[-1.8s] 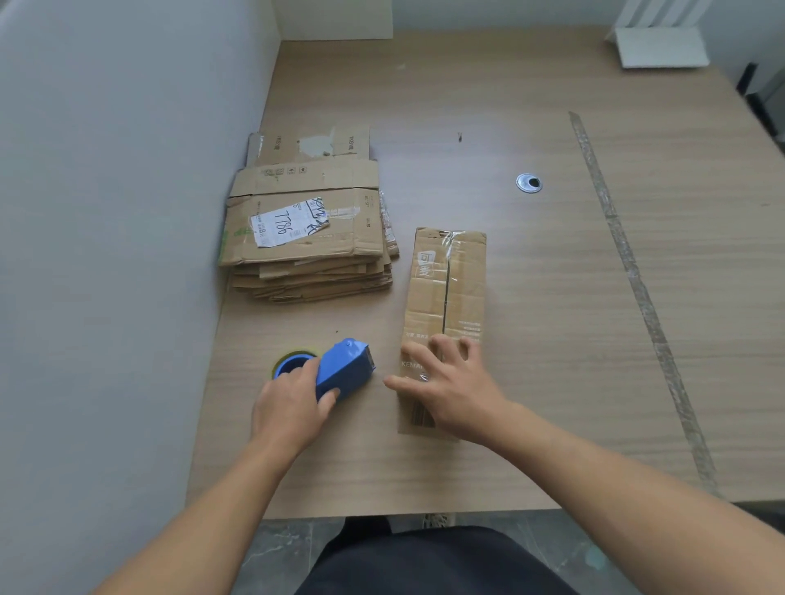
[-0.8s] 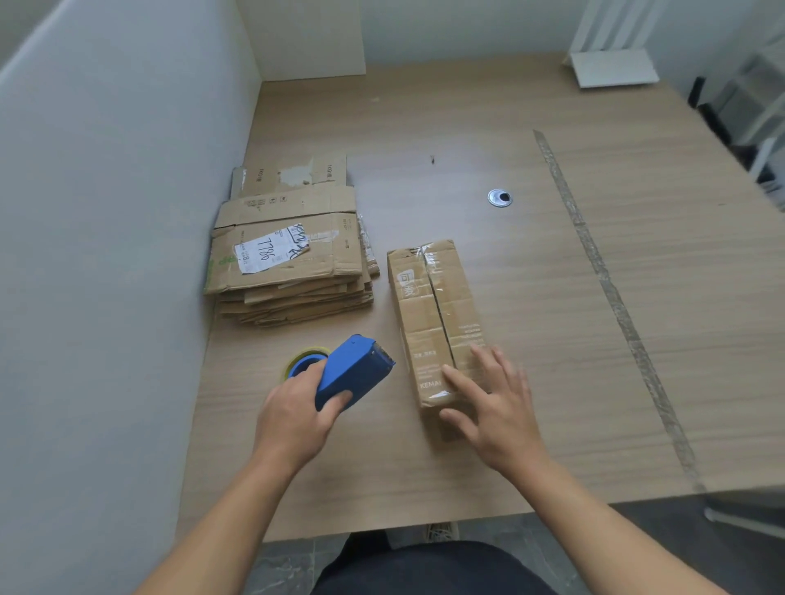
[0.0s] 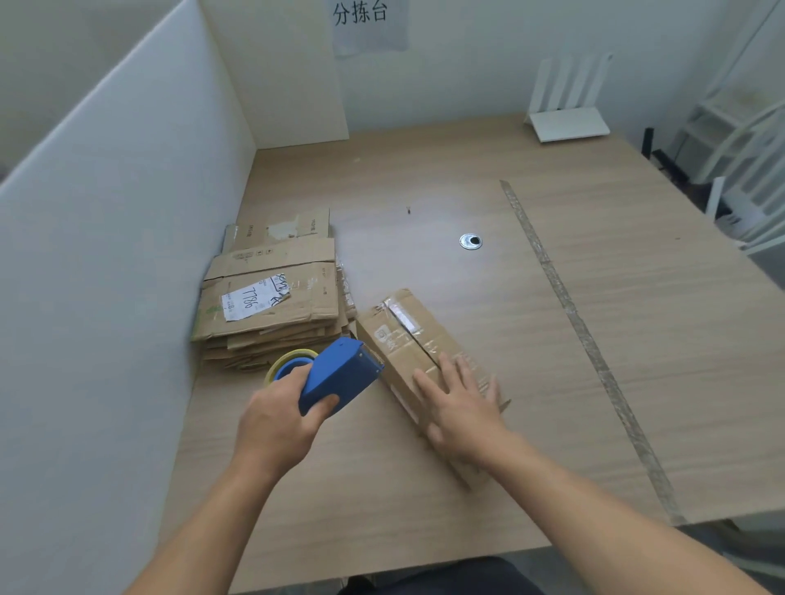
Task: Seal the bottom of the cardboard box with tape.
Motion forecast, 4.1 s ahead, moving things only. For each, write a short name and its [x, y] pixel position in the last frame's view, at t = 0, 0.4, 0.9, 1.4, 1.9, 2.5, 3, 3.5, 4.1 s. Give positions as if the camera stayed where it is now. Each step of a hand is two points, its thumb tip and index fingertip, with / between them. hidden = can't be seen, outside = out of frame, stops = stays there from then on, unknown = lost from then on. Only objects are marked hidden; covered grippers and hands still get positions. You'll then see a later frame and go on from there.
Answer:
brown cardboard box: [427, 371] [459, 379] [457, 376] [457, 381] [487, 388] [428, 357] [418, 361] [424, 358] [426, 360]
blue tape dispenser: [326, 377] [334, 380] [344, 386] [331, 394] [353, 385] [341, 388] [349, 392] [368, 403] [367, 406]
left hand: [329, 393]/[316, 376] [340, 397]/[320, 345] [343, 400]/[337, 341] [323, 408]/[321, 344] [347, 397]/[339, 337] [334, 401]/[328, 341] [344, 410]/[343, 350] [363, 434]/[378, 373] [367, 441]/[385, 393]
right hand: [436, 422]/[417, 368] [457, 411]/[455, 353] [457, 408]/[441, 371] [405, 429]/[407, 392] [398, 409]/[431, 377] [423, 427]/[401, 378] [430, 452]/[409, 401] [436, 395]/[427, 362] [425, 406]/[413, 388]

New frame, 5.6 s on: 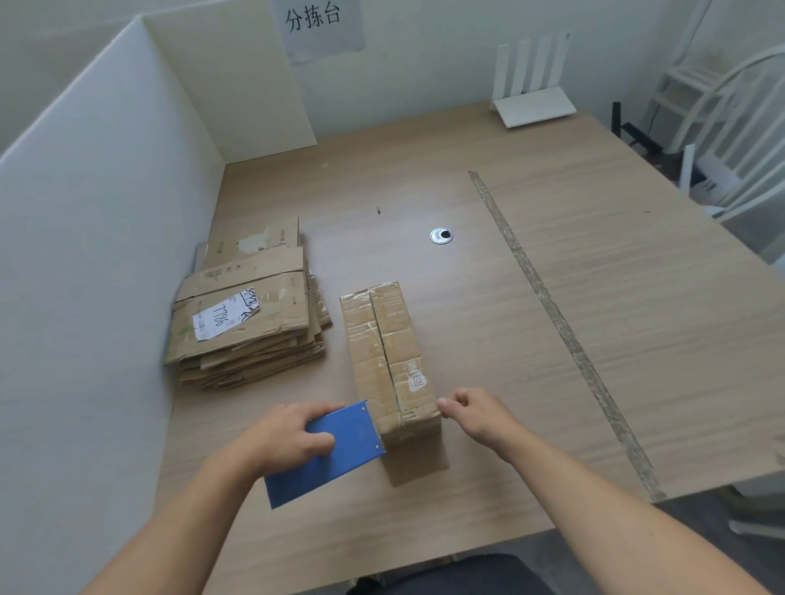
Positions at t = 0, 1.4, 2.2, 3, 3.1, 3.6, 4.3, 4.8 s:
brown cardboard box: [390, 368] [384, 364] [382, 358] [377, 359] [376, 359] [375, 362] [358, 375] [367, 379]
blue tape dispenser: [326, 453] [324, 450] [318, 448] [312, 443] [311, 441] [330, 445] [266, 455] [265, 462]
left hand: [328, 443]/[355, 414] [325, 439]/[351, 409] [313, 441]/[344, 407] [314, 434]/[339, 398] [317, 432]/[340, 394] [325, 446]/[335, 397] [284, 470]/[260, 418] [352, 448]/[342, 422]
right hand: [440, 401]/[449, 420] [431, 426]/[394, 404] [415, 421]/[385, 405] [400, 423]/[385, 404] [399, 424]/[385, 404] [399, 425]/[383, 405] [387, 443]/[380, 411] [405, 435]/[403, 402]

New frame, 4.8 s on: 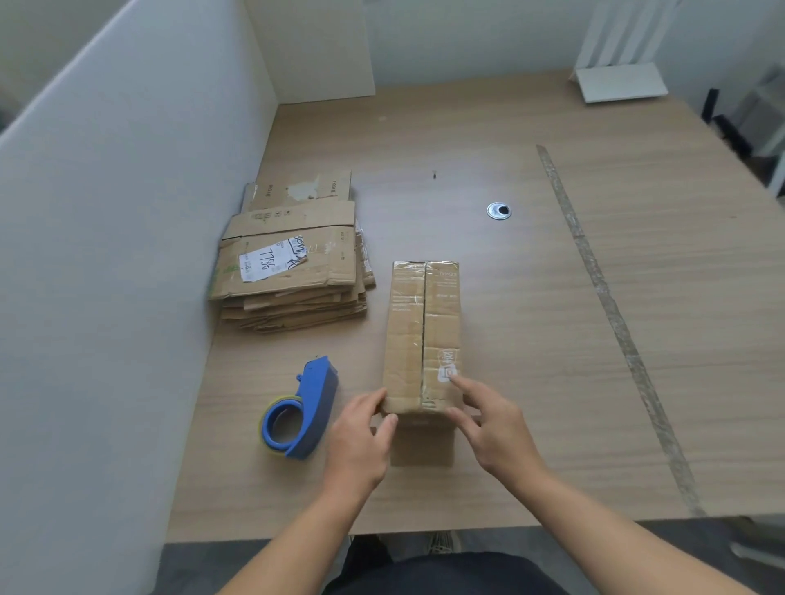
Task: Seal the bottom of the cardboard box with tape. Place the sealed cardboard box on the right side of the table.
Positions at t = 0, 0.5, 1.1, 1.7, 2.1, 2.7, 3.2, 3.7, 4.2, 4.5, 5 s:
brown cardboard box: [423, 346] [422, 346] [423, 344] [422, 346] [429, 350] [457, 366] [478, 382] [478, 381] [479, 388] [479, 390] [457, 390]
left hand: [393, 412]/[385, 384] [388, 417]/[394, 391] [383, 413]/[376, 396] [383, 415]/[385, 387] [373, 406]/[375, 387] [392, 391]/[384, 371] [404, 394]/[398, 368] [417, 390]/[398, 376] [408, 386]/[405, 366] [409, 386]/[400, 364] [434, 394]/[376, 375]
right hand: [448, 408]/[449, 376] [437, 426]/[431, 398] [423, 409]/[414, 393] [426, 411]/[410, 399] [440, 428]/[419, 392] [435, 428]/[410, 413] [441, 395]/[459, 347] [449, 374]/[466, 338] [505, 367]/[576, 335] [530, 365]/[566, 340] [465, 376]/[553, 344]

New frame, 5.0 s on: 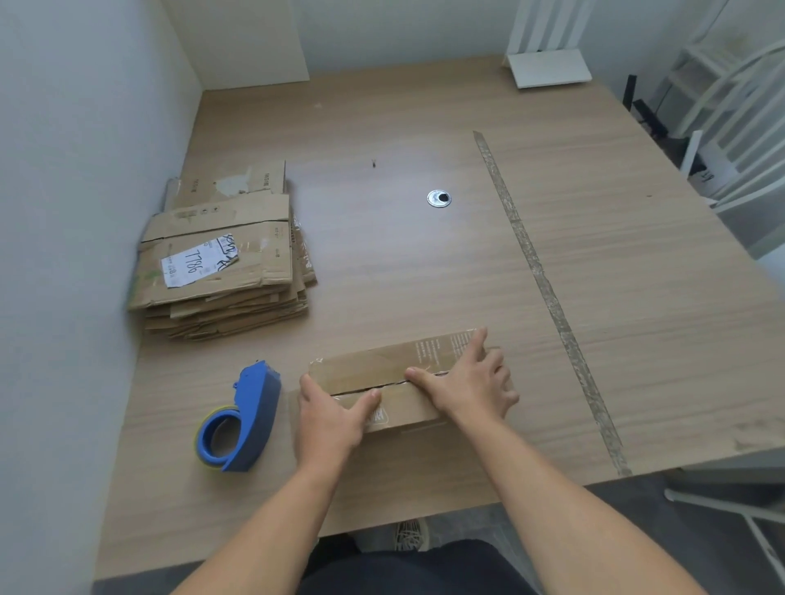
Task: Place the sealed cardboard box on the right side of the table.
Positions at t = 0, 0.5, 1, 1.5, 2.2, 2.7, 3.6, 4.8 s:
brown cardboard box: [400, 383] [398, 386] [402, 393] [399, 394] [387, 345] [373, 343] [378, 344] [396, 351]
left hand: [376, 390]/[317, 375] [336, 383]/[322, 391] [315, 382]/[327, 375] [415, 421]/[405, 376] [415, 422]/[384, 364] [359, 414]/[335, 374] [355, 396]/[365, 384] [352, 394]/[347, 372]
right hand: [406, 368]/[490, 328] [443, 363]/[483, 329] [477, 372]/[480, 342] [471, 374]/[474, 351] [440, 380]/[448, 369] [404, 402]/[411, 383] [409, 397]/[410, 365] [429, 376]/[421, 372]

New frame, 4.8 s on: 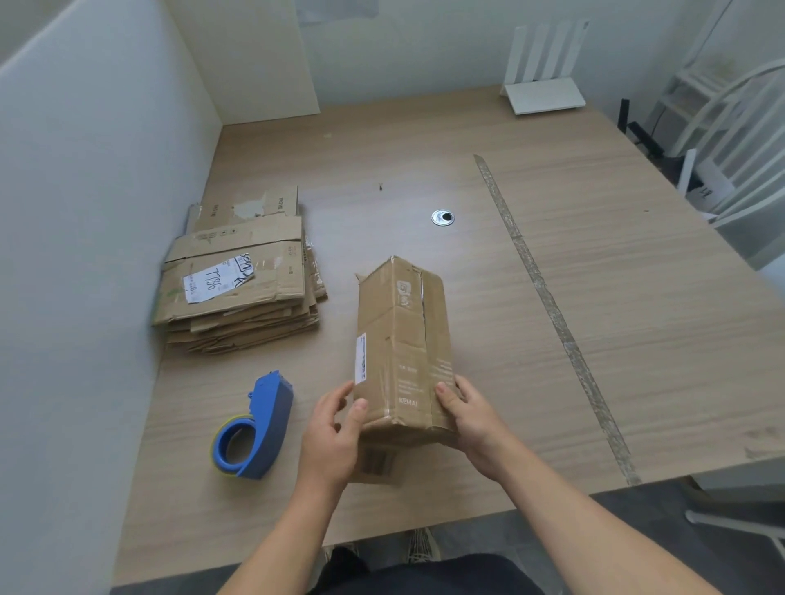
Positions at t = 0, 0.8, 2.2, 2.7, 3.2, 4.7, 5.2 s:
brown cardboard box: [404, 358] [388, 377] [390, 372] [399, 386] [399, 396] [412, 399] [412, 400]
left hand: [362, 399]/[356, 379] [361, 423]/[365, 376] [342, 447]/[368, 430] [357, 467]/[377, 441] [375, 441]/[376, 399] [325, 410]/[317, 374] [326, 408]/[326, 377]
right hand: [435, 383]/[428, 380] [494, 347]/[491, 334] [433, 340]/[426, 296] [434, 330]/[426, 317] [435, 330]/[434, 336] [495, 389]/[504, 355] [493, 389]/[498, 356]

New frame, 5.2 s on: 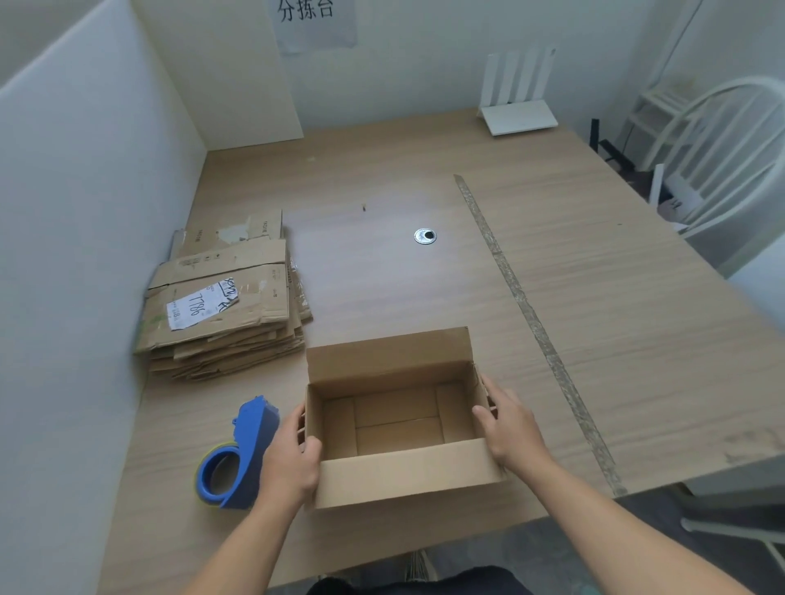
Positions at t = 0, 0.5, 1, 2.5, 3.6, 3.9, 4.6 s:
brown cardboard box: [397, 420] [402, 422] [414, 416] [620, 174] [604, 160] stops
left hand: [311, 432]/[311, 400] [316, 440]/[312, 418] [332, 430]/[327, 410] [565, 187]/[556, 183] [579, 174]/[568, 168] [633, 197]/[617, 190] [640, 238]/[611, 226]
right hand: [478, 405]/[482, 372] [388, 480]/[387, 428] [393, 491]/[388, 445] [630, 203]/[617, 185] [635, 175]/[629, 174] [696, 188]/[695, 189] [696, 208]/[680, 201]

